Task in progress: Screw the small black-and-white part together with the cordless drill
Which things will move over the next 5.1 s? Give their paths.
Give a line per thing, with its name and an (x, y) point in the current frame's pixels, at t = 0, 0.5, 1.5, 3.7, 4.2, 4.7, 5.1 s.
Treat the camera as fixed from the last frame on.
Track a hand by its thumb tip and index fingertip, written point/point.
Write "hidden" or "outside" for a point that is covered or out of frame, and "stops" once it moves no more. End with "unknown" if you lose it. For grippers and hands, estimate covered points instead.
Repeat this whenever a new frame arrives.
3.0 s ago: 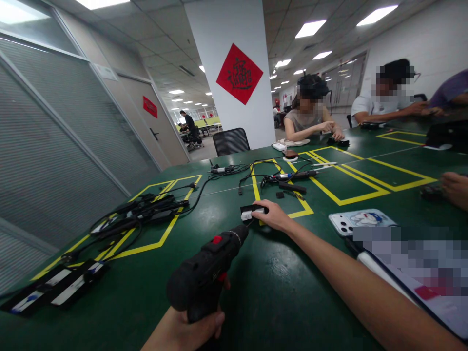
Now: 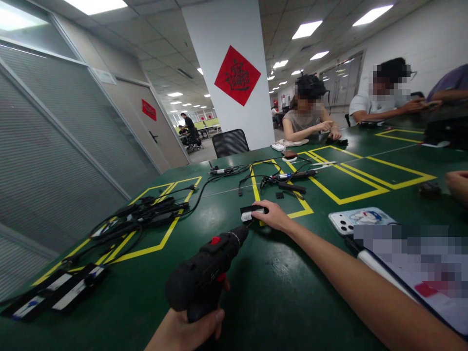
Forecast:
left hand: (229, 308)/(228, 289) (229, 300)/(228, 276) (225, 293)/(225, 276) (215, 292)/(217, 280) (226, 296)/(224, 278) (225, 295)/(225, 280) (226, 296)/(225, 286)

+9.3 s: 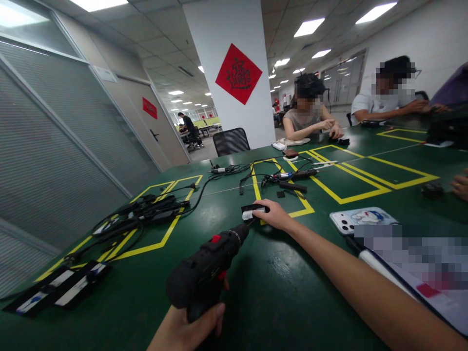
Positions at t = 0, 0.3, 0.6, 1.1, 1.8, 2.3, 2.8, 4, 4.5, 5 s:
left hand: (231, 295)/(228, 283) (230, 296)/(227, 286) (230, 295)/(226, 278) (230, 295)/(227, 282) (232, 297)/(227, 284) (232, 299)/(226, 278) (231, 302)/(226, 283) (231, 297)/(224, 268) (231, 300)/(226, 285) (231, 302)/(225, 287)

